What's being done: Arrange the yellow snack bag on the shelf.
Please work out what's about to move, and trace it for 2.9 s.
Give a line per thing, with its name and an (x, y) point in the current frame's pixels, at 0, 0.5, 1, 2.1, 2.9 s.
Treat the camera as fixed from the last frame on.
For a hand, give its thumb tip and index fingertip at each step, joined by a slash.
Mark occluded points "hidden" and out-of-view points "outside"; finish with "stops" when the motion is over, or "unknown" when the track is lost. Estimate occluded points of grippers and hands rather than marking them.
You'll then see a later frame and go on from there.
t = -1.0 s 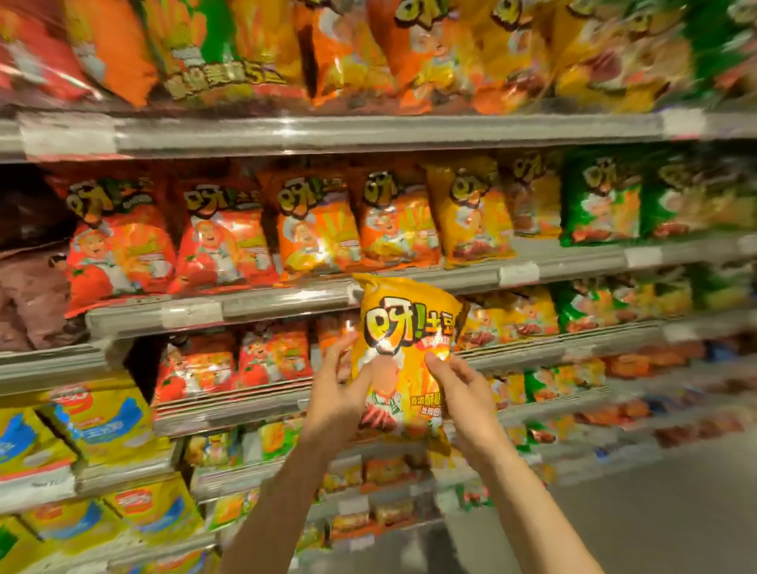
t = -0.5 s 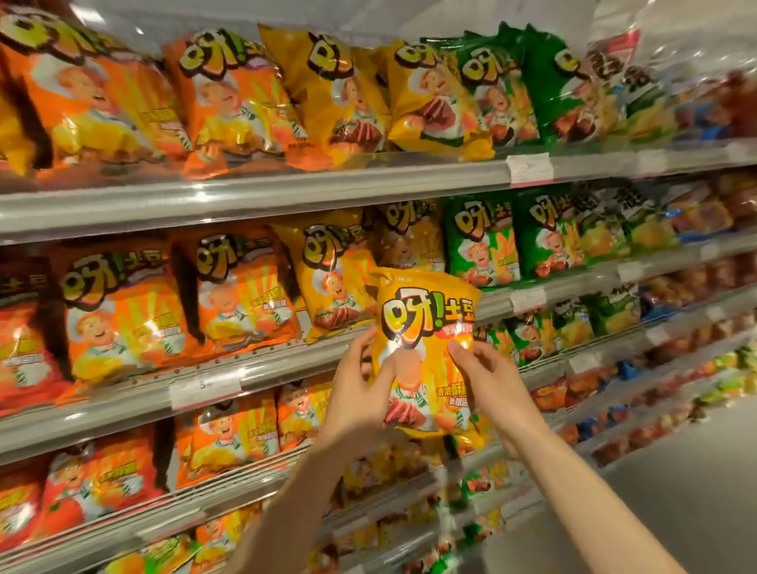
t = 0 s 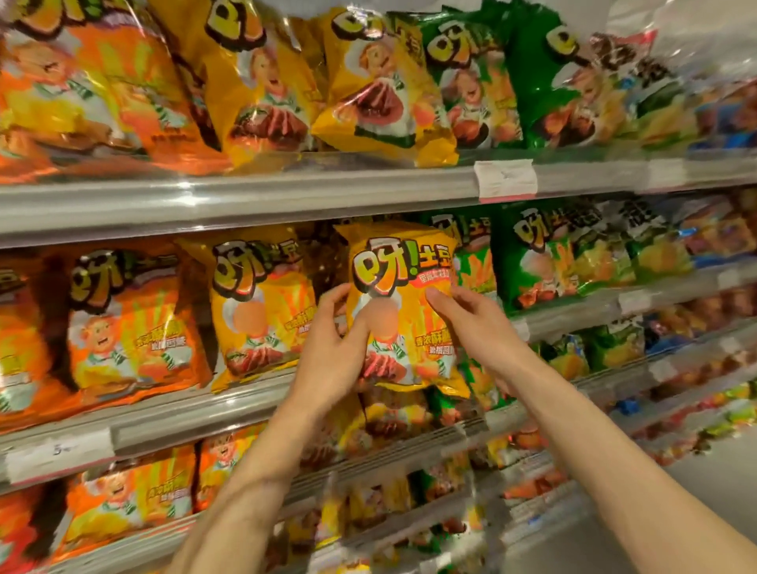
yellow snack bag: (403, 308) (418, 289) (386, 282) (380, 283) (377, 285)
left hand: (370, 302)/(351, 281) (394, 282)/(360, 268) (380, 269)/(325, 250) (299, 290)/(276, 268) (306, 296)/(277, 263)
right hand: (425, 283)/(424, 289) (440, 265)/(422, 277) (408, 261)/(401, 262) (364, 287)/(374, 258) (359, 294)/(377, 251)

